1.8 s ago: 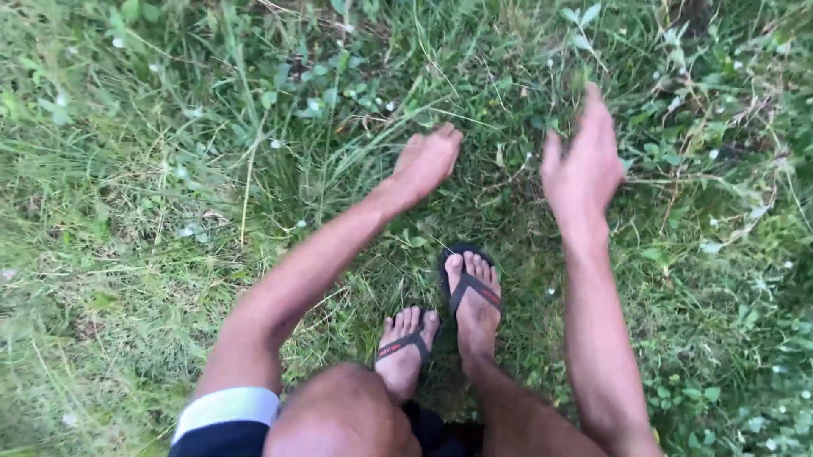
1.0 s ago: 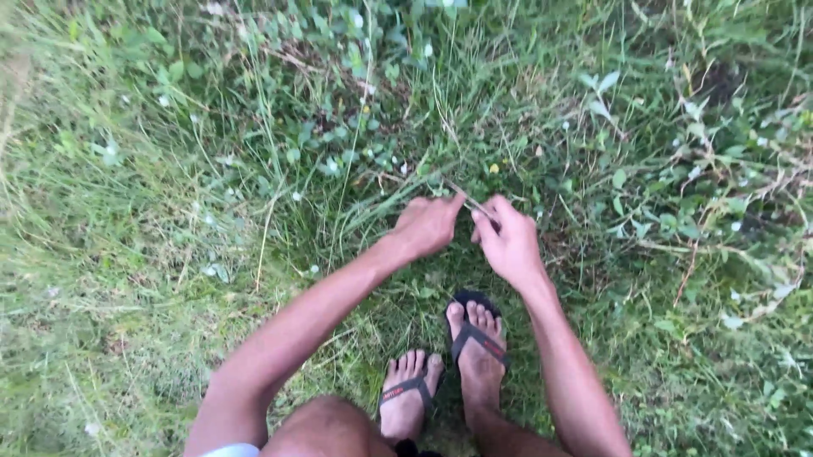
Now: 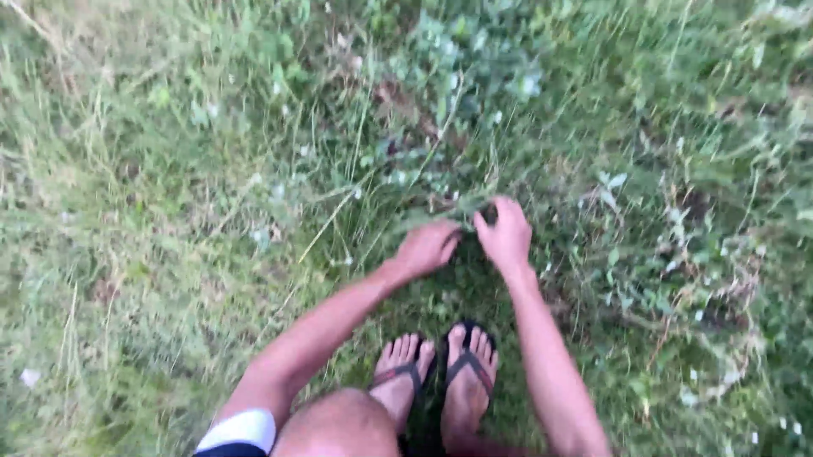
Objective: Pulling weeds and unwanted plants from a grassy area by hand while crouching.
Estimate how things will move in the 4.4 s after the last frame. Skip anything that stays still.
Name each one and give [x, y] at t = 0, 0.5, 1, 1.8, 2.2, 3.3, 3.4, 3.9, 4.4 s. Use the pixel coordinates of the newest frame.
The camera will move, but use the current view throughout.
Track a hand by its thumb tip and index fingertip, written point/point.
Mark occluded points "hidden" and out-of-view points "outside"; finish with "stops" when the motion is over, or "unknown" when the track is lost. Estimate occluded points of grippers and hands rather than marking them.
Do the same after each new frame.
red-stemmed leafy weed: [404, 146] [404, 146] [404, 146] [404, 146] [400, 139] [340, 95] [339, 94] [335, 95] [346, 91]
left hand: [458, 243]/[458, 237] [459, 226]/[462, 212] [490, 244]/[490, 218] [393, 198]/[375, 190] [393, 178]/[390, 165] [333, 137]/[343, 143] [345, 144]/[339, 132] [354, 159]/[324, 136] [357, 161]/[331, 131]
right hand: [476, 217]/[489, 209] [464, 217]/[461, 219] [509, 194]/[507, 197] [426, 151]/[420, 157] [420, 150]/[409, 163] [363, 138]/[365, 117] [367, 126]/[366, 111] [334, 122]/[335, 99] [355, 105]/[341, 127]

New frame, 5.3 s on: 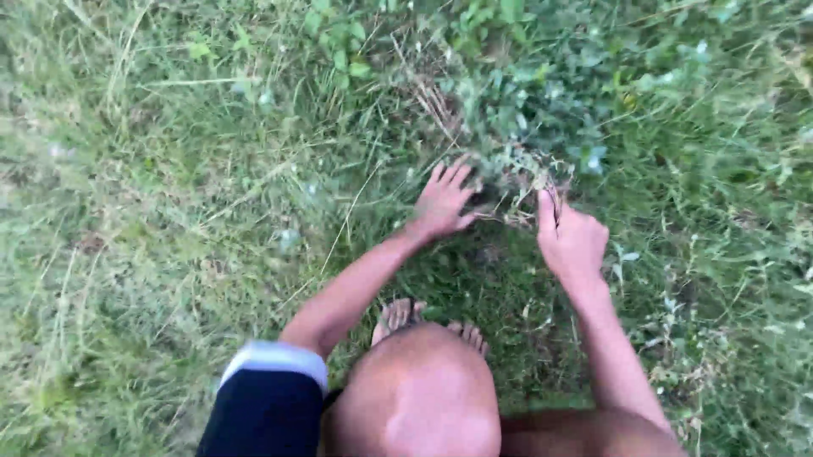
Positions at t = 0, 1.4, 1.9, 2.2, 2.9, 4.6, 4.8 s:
red-stemmed leafy weed: [523, 184] [546, 137] [527, 167] stops
tuft of long grass: hidden hidden [379, 164] [397, 180] [386, 242] hidden hidden
left hand: [475, 212]/[477, 182] [417, 210]/[416, 187] [368, 229]/[377, 216] [379, 268]/[370, 281] [367, 309]/[363, 302] unknown
right hand: [535, 192]/[545, 221] [505, 178]/[514, 170] [354, 253]/[363, 252] [376, 213]/[368, 249] [343, 278]/[353, 317] [415, 260]/[425, 261] [426, 292]/[435, 297]

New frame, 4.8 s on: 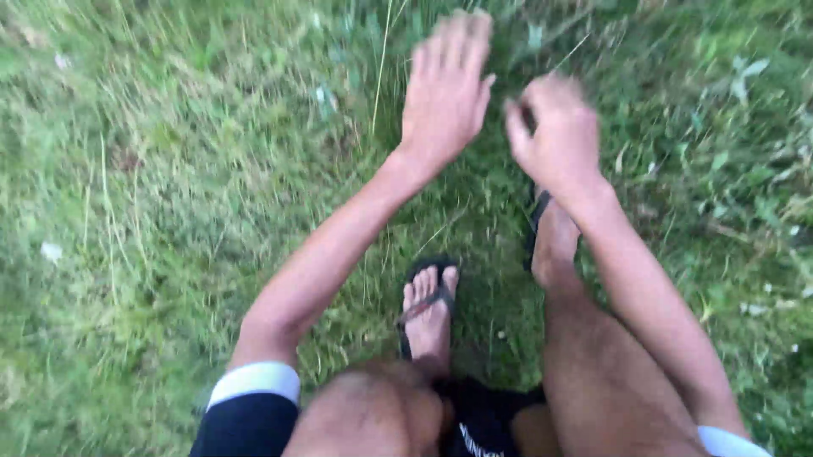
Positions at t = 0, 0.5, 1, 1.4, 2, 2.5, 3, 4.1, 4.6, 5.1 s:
clump of grass blades: hidden hidden hidden [454, 79] [454, 79] [445, 101] [439, 107] [649, 110] stops
uprooted grass tuft: hidden hidden hidden hidden hidden hidden hidden [441, 98] [450, 110] [425, 124]
left hand: [493, 79]/[480, 25] [466, 184]/[468, 165] [450, 196]/[436, 189] [413, 149]/[398, 133] [435, 129]/[418, 95] [417, 132]/[417, 109] [441, 156]/[442, 153] [454, 166]/[441, 149] [450, 141]/[420, 103] [432, 151]/[429, 141]
right hand: [510, 115]/[522, 118] [612, 93]/[660, 43] [481, 168]/[488, 169] [393, 146]/[384, 131] [416, 107]/[427, 124] [401, 130]/[411, 165] [397, 135]/[415, 168] [466, 121]/[469, 112] [439, 69]/[446, 107] [412, 124]/[424, 156]

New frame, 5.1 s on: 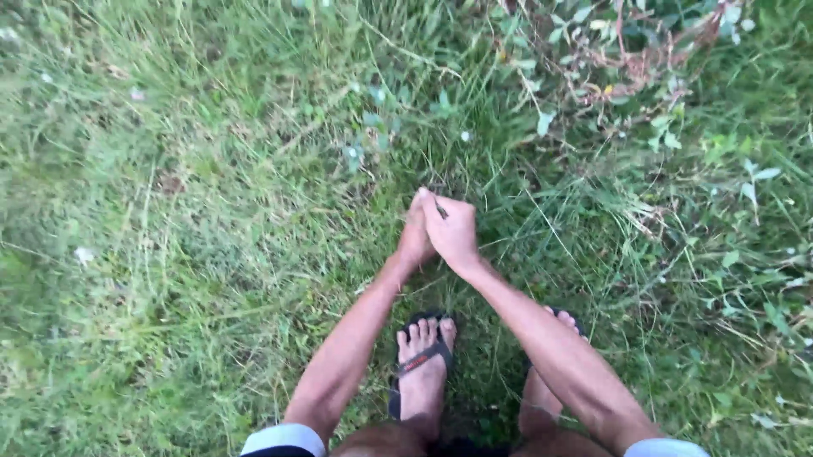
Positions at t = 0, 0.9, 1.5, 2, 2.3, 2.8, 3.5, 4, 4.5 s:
uprooted grass tuft: [438, 190] [451, 188] [453, 216] [596, 201] [691, 219] [691, 219] [691, 219] [691, 219] hidden
handful of grass: hidden hidden hidden hidden [490, 140] [499, 145] [482, 183] [466, 180] [572, 215]
left hand: [444, 213]/[443, 204] [448, 201]/[458, 212] [466, 241]/[471, 258] [522, 221]/[518, 230] [495, 126]/[484, 170] [510, 131]/[500, 126] [472, 204]/[471, 208] [462, 203]/[460, 207] [550, 284]/[533, 275]
right hand: [424, 190]/[431, 221] [440, 191]/[445, 220] [445, 202]/[456, 235] [613, 152]/[654, 170] [522, 216]/[526, 241] [503, 134]/[474, 147] [490, 199]/[482, 163] [476, 130]/[480, 168] [554, 264]/[547, 296]

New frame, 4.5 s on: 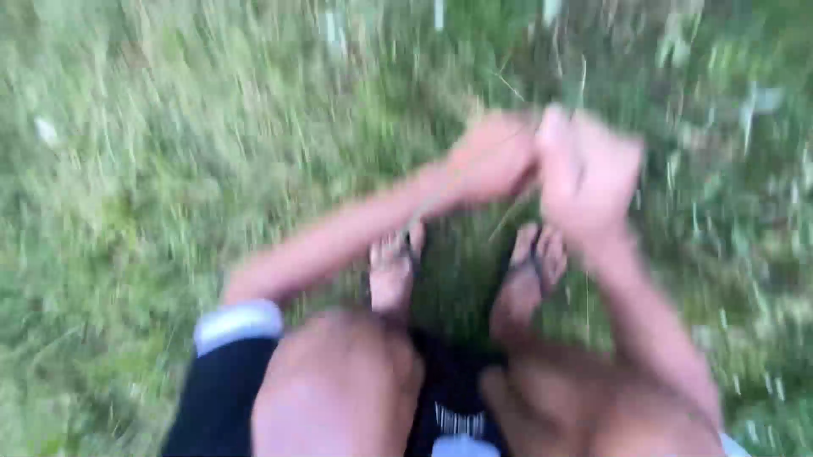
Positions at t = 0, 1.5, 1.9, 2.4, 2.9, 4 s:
handful of grass: [533, 133] [651, 128] [651, 128] [651, 128] [651, 128] hidden
left hand: [510, 205]/[494, 196] [426, 120]/[413, 133] [388, 123]/[385, 114] [392, 151]/[396, 147] [397, 139]/[396, 150] [556, 102]/[545, 56]
right hand: [511, 167]/[503, 202] [468, 131]/[499, 105] [418, 117]/[419, 88] [396, 152]/[400, 148] [399, 156]/[395, 164] [625, 38]/[639, 8]

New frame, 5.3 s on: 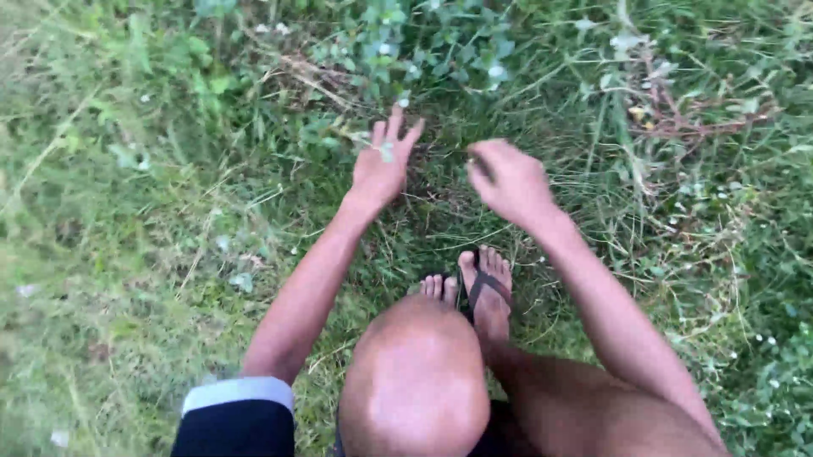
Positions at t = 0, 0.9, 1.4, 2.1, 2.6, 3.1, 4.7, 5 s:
small leafy weed sprig: [362, 137] [348, 99] hidden hidden hidden hidden hidden hidden
left hand: [402, 155]/[420, 128] [414, 134]/[407, 157] [477, 161]/[472, 177] [432, 92]/[429, 65] outside [455, 67]/[459, 55] outside outside
right hand: [470, 168]/[468, 155] [377, 107]/[351, 88] [348, 113]/[338, 130] [504, 96]/[526, 79] outside [478, 106]/[488, 100] [532, 10]/outside outside

